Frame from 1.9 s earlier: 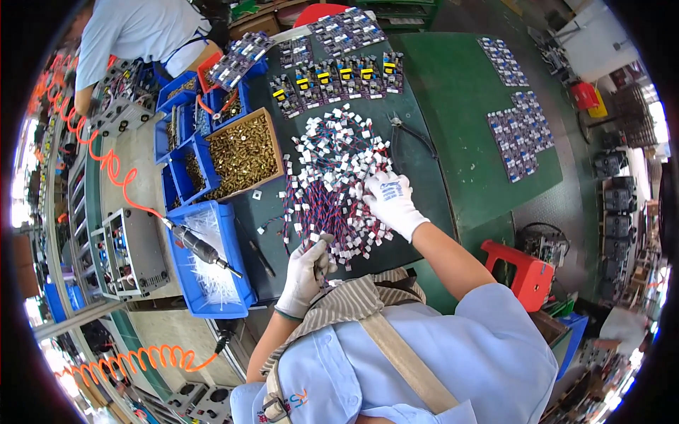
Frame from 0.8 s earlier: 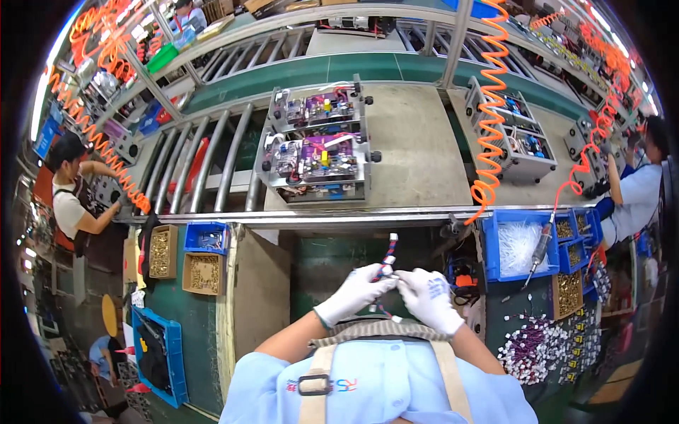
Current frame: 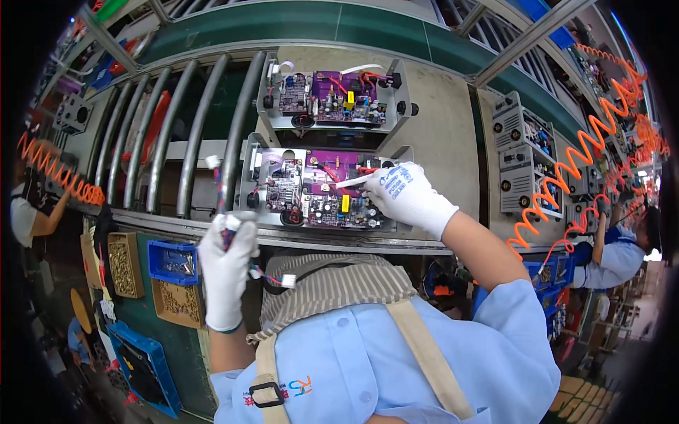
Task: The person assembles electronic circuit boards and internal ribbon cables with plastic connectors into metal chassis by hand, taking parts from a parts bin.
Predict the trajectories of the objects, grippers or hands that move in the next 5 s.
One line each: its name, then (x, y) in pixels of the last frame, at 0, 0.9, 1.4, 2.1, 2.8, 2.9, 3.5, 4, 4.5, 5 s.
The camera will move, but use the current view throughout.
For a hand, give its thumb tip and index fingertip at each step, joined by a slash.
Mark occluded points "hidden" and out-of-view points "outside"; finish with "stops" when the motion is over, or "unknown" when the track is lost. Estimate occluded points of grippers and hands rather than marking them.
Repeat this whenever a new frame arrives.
bunch of red-blue twisted cables with white connectors: (227, 233) (276, 196) (293, 155) (246, 207) (185, 209) (188, 207) (240, 181) (251, 186) (219, 170) (226, 168)
left hand: (250, 224)/(249, 219) (284, 198)/(280, 199) (300, 155)/(291, 148) (242, 215)/(241, 197) (204, 199)/(207, 197) (207, 199)/(209, 196) (262, 179)/(262, 168) (267, 185)/(269, 180) (246, 163)/(249, 153) (251, 163)/(257, 154)
right hand: (373, 195)/(377, 192) (397, 199)/(392, 194) (405, 155)/(406, 147) (347, 195)/(349, 187) (341, 204)/(344, 192) (338, 203)/(342, 189) (284, 178)/(280, 157) (279, 194)/(282, 180) (342, 110)/(346, 108) (347, 115)/(349, 115)

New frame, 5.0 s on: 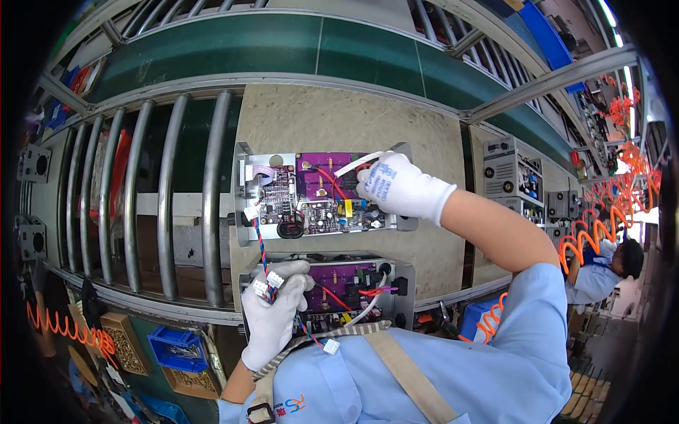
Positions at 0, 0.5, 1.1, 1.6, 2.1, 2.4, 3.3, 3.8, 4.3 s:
bunch of red-blue twisted cables with white connectors: (271, 287) (247, 278) (252, 267) (253, 263) (252, 261) (248, 239) (283, 329) (256, 283) (269, 286)
left hand: (300, 282)/(300, 267) (274, 264)/(273, 250) (278, 256)/(285, 247) (276, 252)/(288, 246) (273, 251)/(285, 244) (266, 231)/(278, 222) (304, 331)/(303, 324) (275, 297)/(265, 268) (282, 301)/(271, 270)
right hand: (375, 195)/(376, 193) (384, 178)/(383, 169) (380, 183)/(377, 178) (385, 189)/(383, 182) (386, 191)/(385, 179) (378, 190)/(377, 176) (314, 332)/(309, 333) (334, 295)/(350, 301) (344, 296)/(356, 299)

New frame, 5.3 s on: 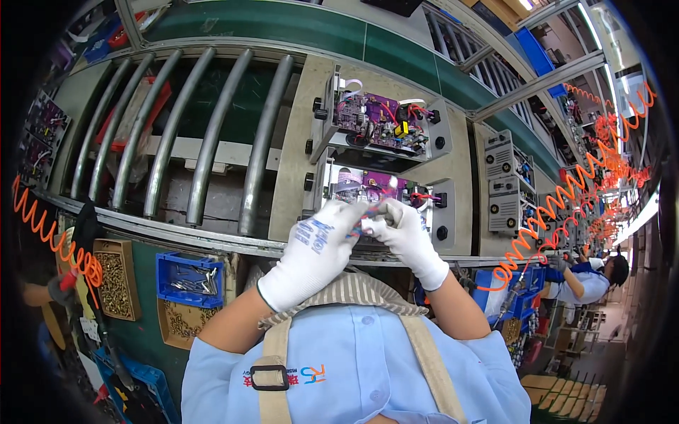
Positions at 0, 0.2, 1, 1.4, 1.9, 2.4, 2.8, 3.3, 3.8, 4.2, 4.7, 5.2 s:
bunch of red-blue twisted cables with white connectors: (363, 219) (377, 227) (339, 194) (340, 198) (335, 202) (343, 205) (327, 189) (375, 205) (404, 170) (404, 172) (403, 198) (395, 209)
left hand: (351, 235)/(366, 204) (349, 240)/(370, 216) (345, 206)/(336, 188) (348, 211)/(341, 193) (343, 215)/(341, 198) (347, 215)/(348, 207) (345, 190)/(356, 176) (368, 212)/(382, 193) (391, 168)/(392, 162) (389, 173)/(391, 166) (386, 197)/(395, 193) (356, 268)/(371, 240)
right hand: (363, 223)/(363, 213) (369, 227)/(364, 218) (379, 209)/(389, 225) (378, 208)/(392, 225) (373, 213)/(398, 224) (382, 180)/(368, 171) (441, 191)/(431, 194) (421, 209)/(422, 210) (420, 208)/(428, 215) (417, 213)/(433, 218) (433, 204)/(441, 199) (411, 200)/(403, 196)

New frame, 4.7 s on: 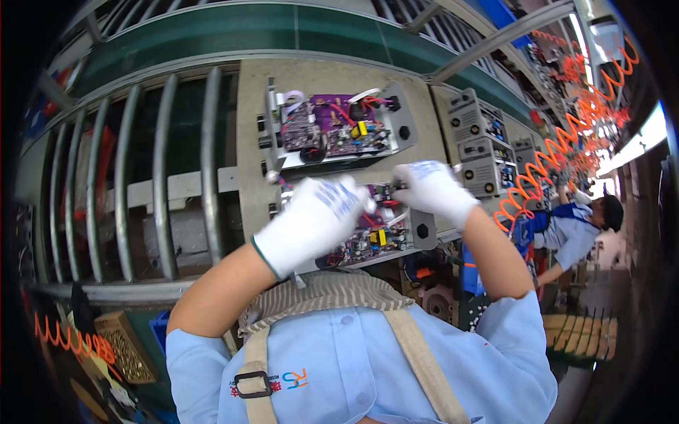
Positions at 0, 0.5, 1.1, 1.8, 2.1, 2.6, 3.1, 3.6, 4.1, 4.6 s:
bunch of red-blue twisted cables with white connectors: (364, 204) (357, 220) (347, 242) (289, 235) (321, 223) (333, 219) (320, 223) (340, 207) (348, 216) (371, 220)
left hand: (346, 208)/(355, 199) (334, 282)/(342, 250) (351, 248)/(339, 227) (299, 239)/(297, 221) (323, 235)/(309, 211) (332, 237)/(324, 212) (318, 239)/(310, 215) (350, 218)/(355, 207) (342, 220)/(347, 187) (345, 221)/(354, 190)
right hand: (400, 194)/(407, 184) (371, 210)/(361, 208) (358, 232)/(342, 217) (361, 223)/(373, 218) (375, 225)/(392, 225) (383, 222)/(400, 223) (366, 225)/(382, 222) (342, 216)/(325, 190) (349, 205)/(336, 194) (348, 150)/(362, 153)

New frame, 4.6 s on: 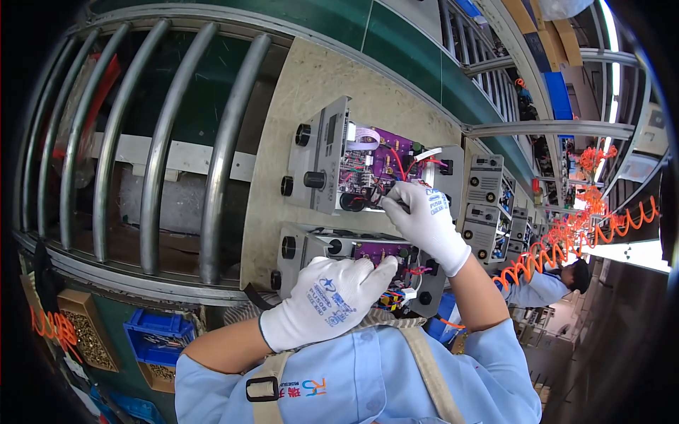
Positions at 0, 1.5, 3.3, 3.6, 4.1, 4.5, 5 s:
bunch of red-blue twisted cables with white connectors: (397, 294) (367, 181) (398, 232) (437, 161) (421, 159) (425, 164) (442, 170)
left hand: (371, 285)/(389, 260) (362, 189)/(363, 177) (388, 238)/(407, 206) (386, 254)/(397, 225) (393, 267)/(403, 236) (401, 268)/(413, 238) (403, 262)/(415, 236)
right hand: (384, 202)/(396, 209) (366, 190)/(360, 184) (394, 237)/(388, 230) (425, 165)/(423, 166) (414, 158)/(418, 159) (416, 159)/(424, 160) (414, 160)/(437, 154)

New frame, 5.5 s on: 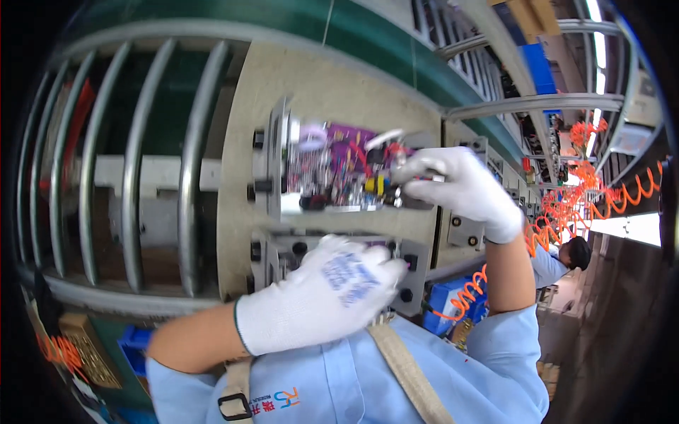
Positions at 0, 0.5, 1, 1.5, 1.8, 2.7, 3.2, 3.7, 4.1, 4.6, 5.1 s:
bunch of red-blue twisted cables with white connectors: (414, 182) (392, 169) (388, 172) (345, 173) (345, 172) hidden hidden hidden hidden hidden hidden
left hand: (386, 295)/(394, 274) (445, 322)/(441, 311) (354, 183)/(373, 163) (329, 166)/(327, 165) (328, 166)/(329, 150) (353, 127)/(359, 132) (366, 127)/(369, 125) (358, 128)/(362, 129) (305, 187)/(311, 151) (225, 237)/(227, 202) (184, 229)/(174, 203)
right hand: (418, 190)/(403, 167) (389, 179)/(382, 167) (383, 188)/(380, 186) (352, 179)/(357, 172) (359, 181)/(358, 176) (380, 171)/(383, 164) (386, 171)/(388, 164) (373, 174)/(374, 168) (424, 173)/(450, 140) (370, 238)/(385, 218) (422, 277)/(423, 268)

